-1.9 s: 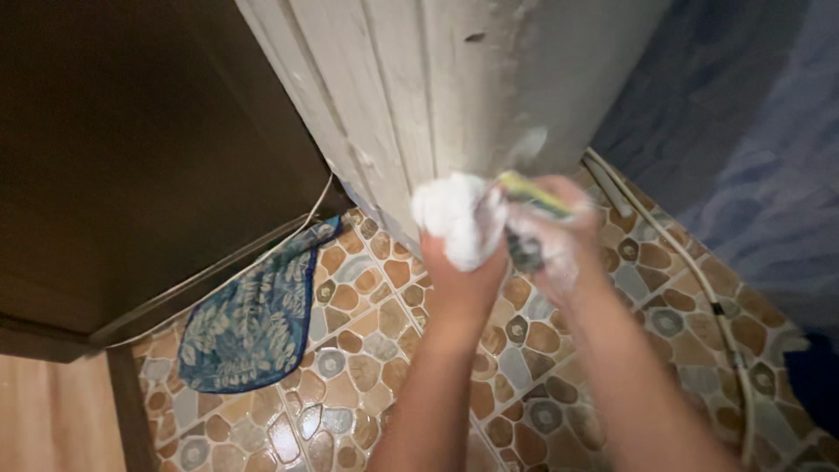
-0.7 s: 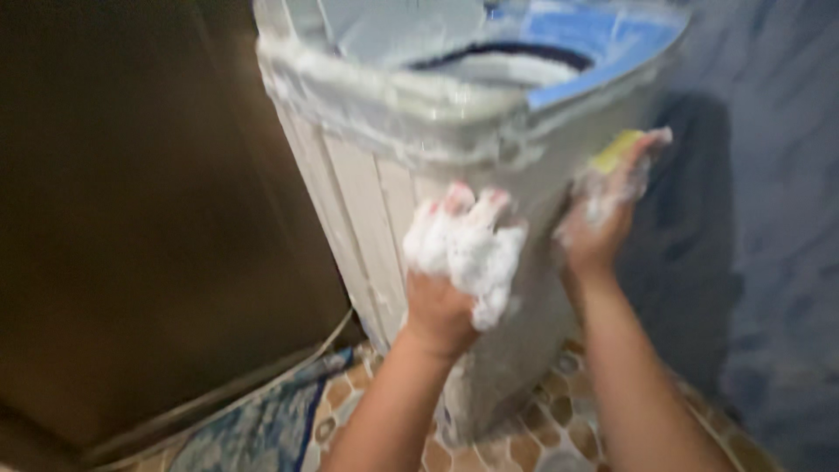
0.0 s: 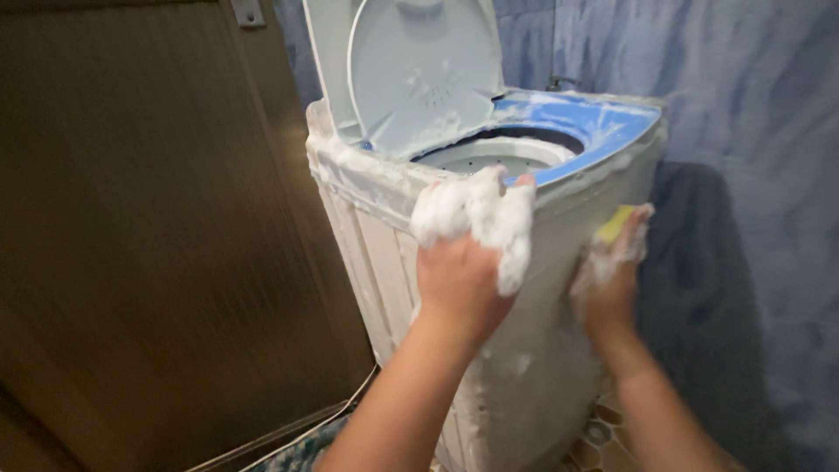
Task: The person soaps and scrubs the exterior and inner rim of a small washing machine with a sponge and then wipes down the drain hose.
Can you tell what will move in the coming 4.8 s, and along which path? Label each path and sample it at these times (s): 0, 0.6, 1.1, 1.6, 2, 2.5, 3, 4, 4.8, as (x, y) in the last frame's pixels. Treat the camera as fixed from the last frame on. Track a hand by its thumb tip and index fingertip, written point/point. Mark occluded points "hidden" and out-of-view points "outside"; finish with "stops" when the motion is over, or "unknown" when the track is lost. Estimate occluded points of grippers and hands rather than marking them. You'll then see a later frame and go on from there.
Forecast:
yellow-green sponge: (613, 228) (632, 195) (632, 173) (619, 251) (612, 298) (590, 301) (519, 292) (501, 331) (557, 271)
small white and blue washing machine: (485, 249) (485, 249) (485, 249) (485, 249) (485, 249) (471, 258) (457, 252) (473, 267) (505, 248)
left hand: (511, 228)/(525, 178) (520, 227)/(527, 219) (522, 230)/(524, 228) (538, 216)/(529, 209) (535, 219)/(539, 215) (545, 234)/(545, 228) (563, 212)/(549, 213) (535, 192)/(524, 192) (525, 233)/(510, 215)
right hand: (593, 241)/(640, 208) (610, 199)/(649, 166) (618, 182)/(632, 149) (496, 296)/(513, 252) (604, 297)/(635, 278) (578, 314)/(615, 283) (488, 307)/(555, 259) (454, 358)/(451, 322) (541, 290)/(584, 245)

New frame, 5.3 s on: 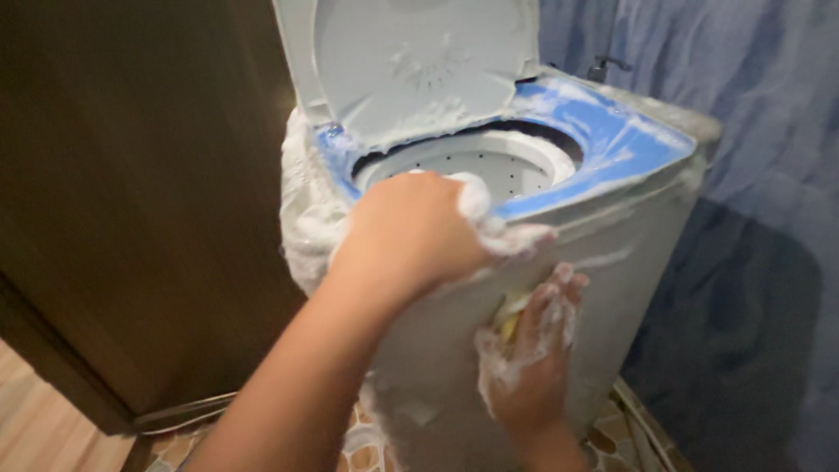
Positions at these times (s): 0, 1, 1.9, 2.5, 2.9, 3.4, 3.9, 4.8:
yellow-green sponge: (513, 319) (663, 270) (614, 255) (538, 360) (483, 385) (462, 366) (675, 273) (511, 300)
small white and blue washing machine: (485, 256) (445, 290) (466, 263) (467, 238) (450, 240) (445, 269) (452, 276) (453, 285)
left hand: (543, 245)/(458, 239) (549, 248)/(503, 225) (513, 254)/(440, 244) (461, 297)/(443, 253) (467, 306)/(471, 252) (495, 272)/(508, 201) (506, 190)/(487, 194) (499, 196)/(493, 196)
right hand: (488, 325)/(549, 293) (664, 247)/(711, 224) (584, 275)/(662, 221) (538, 360)/(575, 314) (463, 363)/(470, 321) (459, 377)/(477, 341) (643, 261)/(730, 248) (492, 298)/(538, 265)

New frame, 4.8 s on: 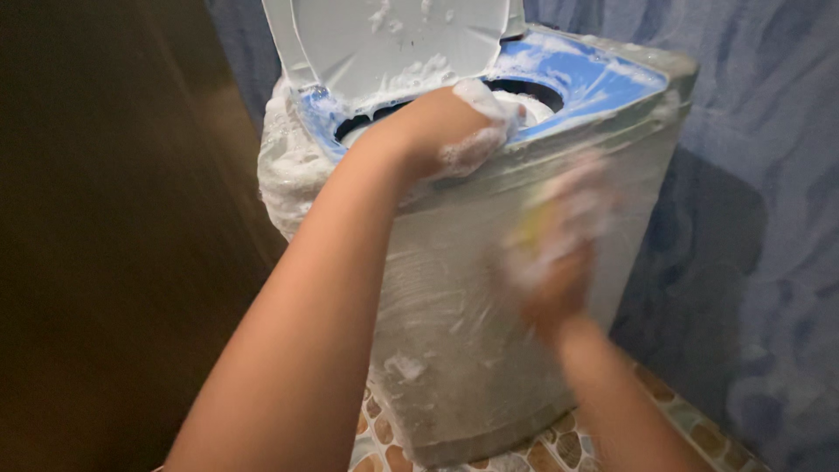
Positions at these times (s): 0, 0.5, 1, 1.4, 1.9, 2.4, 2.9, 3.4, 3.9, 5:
yellow-green sponge: (537, 223) (551, 237) (604, 210) (413, 300) (597, 265) (492, 319) (592, 318) (595, 323) (575, 270) (582, 300)
small white and blue washing machine: (478, 223) (470, 216) (470, 216) (474, 209) (466, 215) (463, 222) (463, 222) (461, 221) (449, 214) (443, 239)
left hand: (524, 114)/(505, 127) (515, 120)/(513, 126) (520, 114)/(503, 125) (520, 109)/(497, 124) (512, 108)/(503, 100) (460, 275)/(487, 236) (455, 334)/(488, 304) (461, 317)/(472, 271) (483, 342)/(463, 269) (461, 364)/(456, 366)
right hand: (515, 229)/(560, 180) (531, 241)/(569, 197) (566, 220)/(626, 188) (365, 323)/(357, 291) (568, 266)/(628, 242) (461, 327)/(495, 286) (580, 313)/(613, 307) (582, 323)/(614, 315) (556, 285)/(604, 266) (561, 310)/(606, 297)

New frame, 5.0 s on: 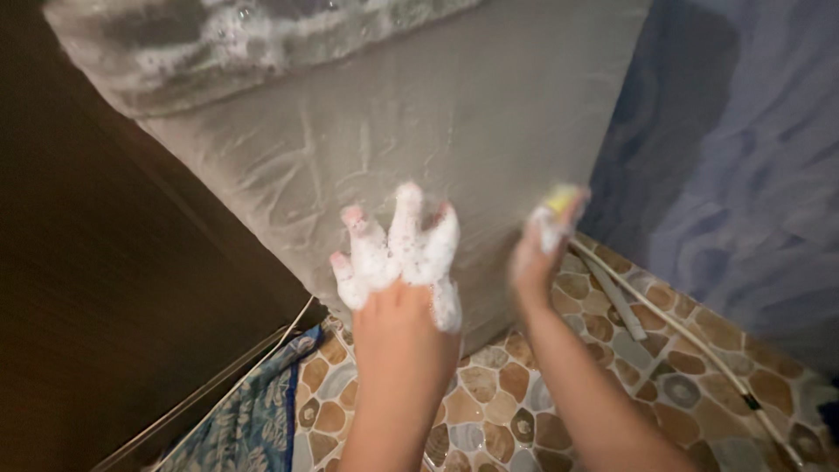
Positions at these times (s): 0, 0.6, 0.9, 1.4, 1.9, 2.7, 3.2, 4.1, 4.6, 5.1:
yellow-green sponge: (560, 205) (536, 289) (538, 272) (528, 234) (523, 285) hidden hidden (574, 258) (533, 293) (545, 284)
small white and blue washing machine: (393, 144) (402, 157) (407, 154) (410, 152) (411, 148) (413, 161) (411, 181) (423, 186) (413, 188) (413, 199)
left hand: (438, 297)/(433, 300) (434, 293)/(449, 239) (434, 292)/(448, 241) (438, 299)/(450, 249) (436, 306)/(442, 254) (406, 319)/(402, 321) (408, 320)/(424, 285) (411, 326)/(409, 327) (467, 340)/(480, 303) (485, 349)/(491, 323)
right hand: (538, 220)/(586, 197) (525, 285)/(533, 282) (525, 270)/(555, 264) (510, 239)/(560, 224) (498, 305)/(514, 303) (446, 374)/(439, 369) (443, 324)/(430, 316) (549, 274)/(575, 251) (505, 312)/(515, 306) (546, 273)/(556, 271)

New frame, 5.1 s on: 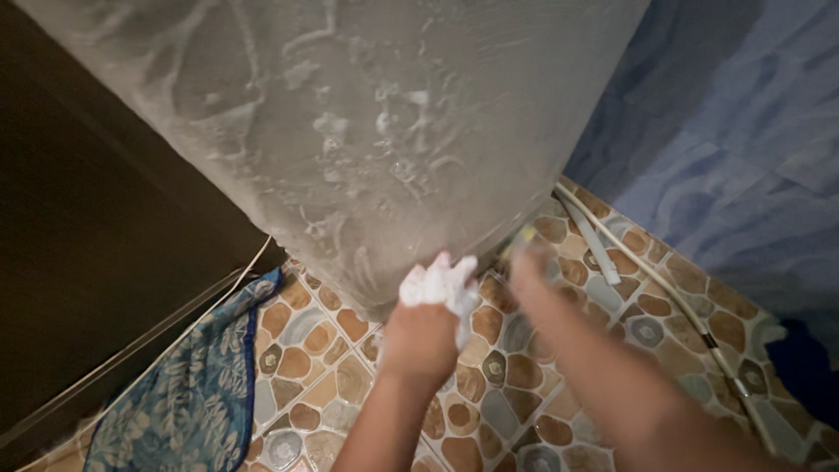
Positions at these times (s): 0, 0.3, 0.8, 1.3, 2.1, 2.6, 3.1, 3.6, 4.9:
yellow-green sponge: (523, 239) (506, 245) (452, 281) (502, 249) (403, 304) (496, 256) (357, 319) (482, 279) (478, 204)
small white and blue washing machine: (387, 118) (387, 118) (387, 118) (387, 118) (393, 143) (401, 153) (405, 148) (416, 157) (381, 83)
left hand: (462, 304)/(469, 276) (462, 318)/(469, 290) (426, 339)/(427, 337) (411, 354)/(413, 352) (372, 351)/(374, 347) (341, 365)/(345, 355) (343, 373)/(344, 365) (334, 381)/(338, 373) (402, 339)/(408, 326)
right hand: (525, 227)/(535, 225) (482, 251)/(488, 250) (472, 266)/(475, 267) (498, 243)/(501, 247) (406, 301)/(397, 305) (496, 240)/(488, 241) (378, 311)/(369, 310) (488, 275)/(473, 273) (477, 205)/(502, 185)

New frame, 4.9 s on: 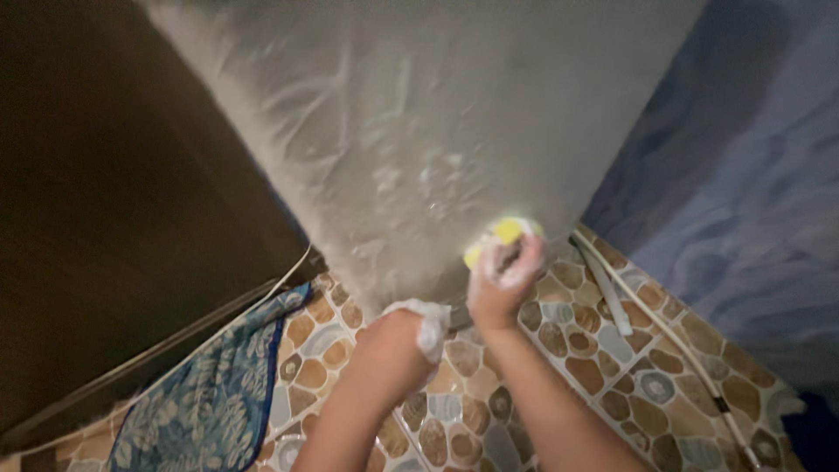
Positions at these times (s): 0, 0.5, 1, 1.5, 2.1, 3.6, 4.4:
yellow-green sponge: (501, 239) (613, 96) outside outside outside (598, 122) (595, 100)
small white and blue washing machine: (426, 131) (426, 131) (434, 70) (418, 79) (421, 78) (419, 71) (343, 118)
left hand: (426, 351)/(431, 340) (494, 148)/(544, 82) outside outside outside outside outside
right hand: (500, 239)/(523, 224) (581, 126)/(614, 91) (604, 69)/(654, 5) (491, 58)/outside (562, 52)/outside (552, 131)/(623, 78) (593, 119)/(590, 81)

